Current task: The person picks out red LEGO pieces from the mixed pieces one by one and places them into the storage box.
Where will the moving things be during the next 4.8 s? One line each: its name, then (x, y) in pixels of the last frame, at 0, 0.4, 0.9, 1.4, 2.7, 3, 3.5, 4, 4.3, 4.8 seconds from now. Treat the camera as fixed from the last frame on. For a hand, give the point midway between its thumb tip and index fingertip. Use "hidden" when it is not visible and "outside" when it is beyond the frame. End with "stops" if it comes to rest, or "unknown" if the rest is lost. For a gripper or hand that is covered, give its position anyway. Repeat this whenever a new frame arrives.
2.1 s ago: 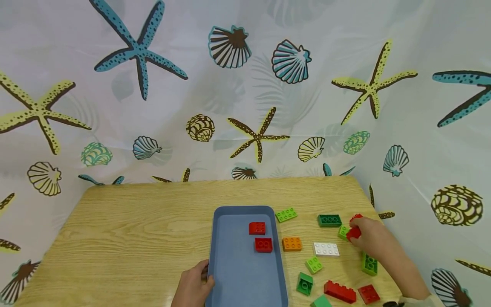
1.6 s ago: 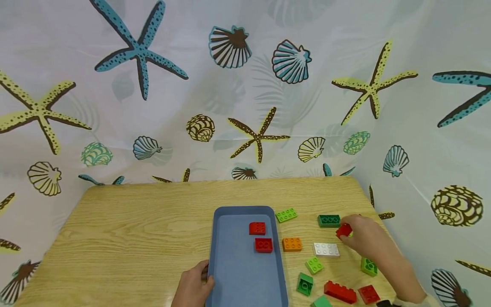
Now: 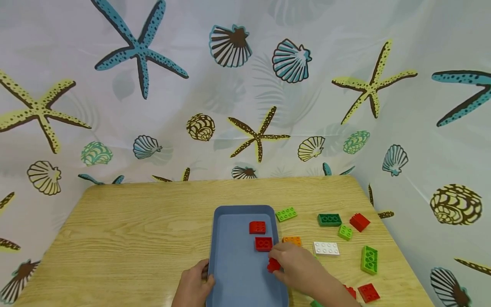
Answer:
red curved LEGO brick: (274, 265) (267, 271) (265, 272) (263, 268) (265, 265) stops
long red LEGO brick: (351, 292) (351, 292) (351, 292) (351, 292) (351, 292) (351, 292) (351, 292) (351, 292) (337, 287) (337, 286)
right hand: (270, 261) (265, 266) (263, 267) (261, 264) (308, 257) (319, 267) (325, 276) (326, 284) (329, 286) (331, 286)

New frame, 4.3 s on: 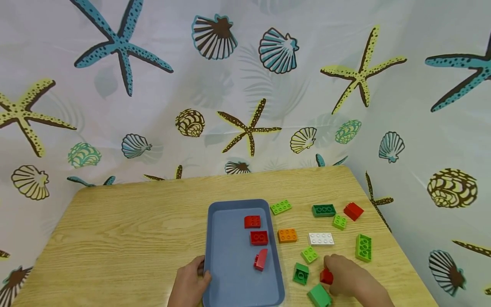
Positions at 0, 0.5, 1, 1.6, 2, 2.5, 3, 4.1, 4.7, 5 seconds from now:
long red LEGO brick: (328, 277) (328, 276) (328, 275) (328, 266) (320, 259) (303, 256) (282, 267) (257, 286) stops
right hand: (324, 276) (326, 276) (326, 272) (328, 263) (320, 257) (305, 254) (283, 264) (257, 283) stops

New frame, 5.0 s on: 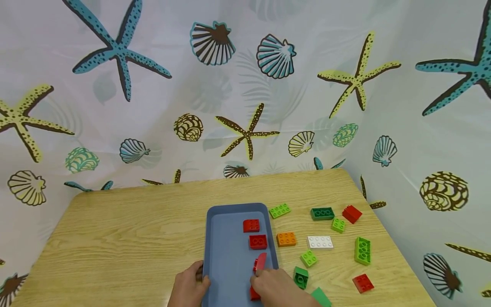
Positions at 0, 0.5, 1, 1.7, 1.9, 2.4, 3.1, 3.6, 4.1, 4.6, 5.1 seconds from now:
right hand: (256, 290) (258, 290) (257, 290) (256, 293) (258, 290) (272, 274) (307, 261) (330, 266) (341, 268) (346, 272) (348, 276)

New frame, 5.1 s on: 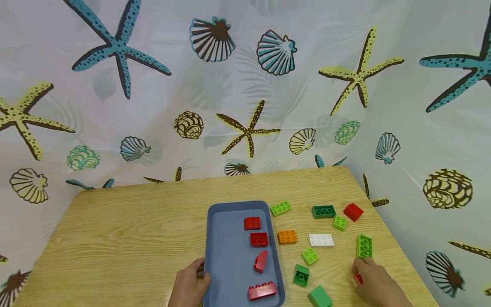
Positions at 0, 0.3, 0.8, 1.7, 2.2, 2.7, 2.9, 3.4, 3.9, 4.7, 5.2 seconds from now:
flat red square LEGO piece: (359, 279) (359, 279) (357, 276) (337, 262) (315, 254) (287, 252) (278, 253) (259, 256) (243, 255) hidden hidden
right hand: (350, 274) (351, 274) (350, 272) (333, 261) (309, 254) (284, 251) (276, 252) (261, 253) (246, 253) (230, 267) (228, 270)

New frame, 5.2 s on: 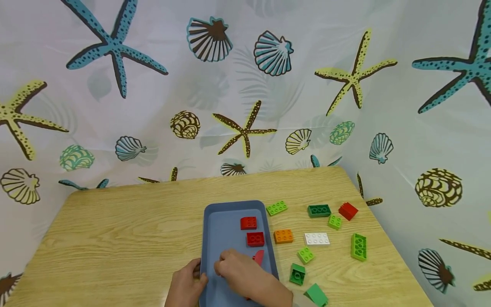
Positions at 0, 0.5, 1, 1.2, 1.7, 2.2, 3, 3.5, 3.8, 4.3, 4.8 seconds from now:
right hand: (224, 269) (223, 272) (223, 273) (223, 273) (222, 274) (223, 274) (232, 254) (250, 240) (260, 232) (286, 219) (309, 209)

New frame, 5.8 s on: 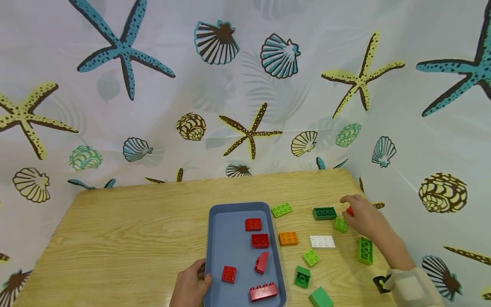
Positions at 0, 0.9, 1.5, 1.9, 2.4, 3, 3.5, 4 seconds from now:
red sloped LEGO brick: (351, 211) (351, 211) (351, 213) (351, 213) (351, 212) (344, 205) (331, 203) (313, 204)
right hand: (338, 205) (350, 208) (349, 212) (349, 212) (349, 211) (340, 205) (327, 201) (309, 203)

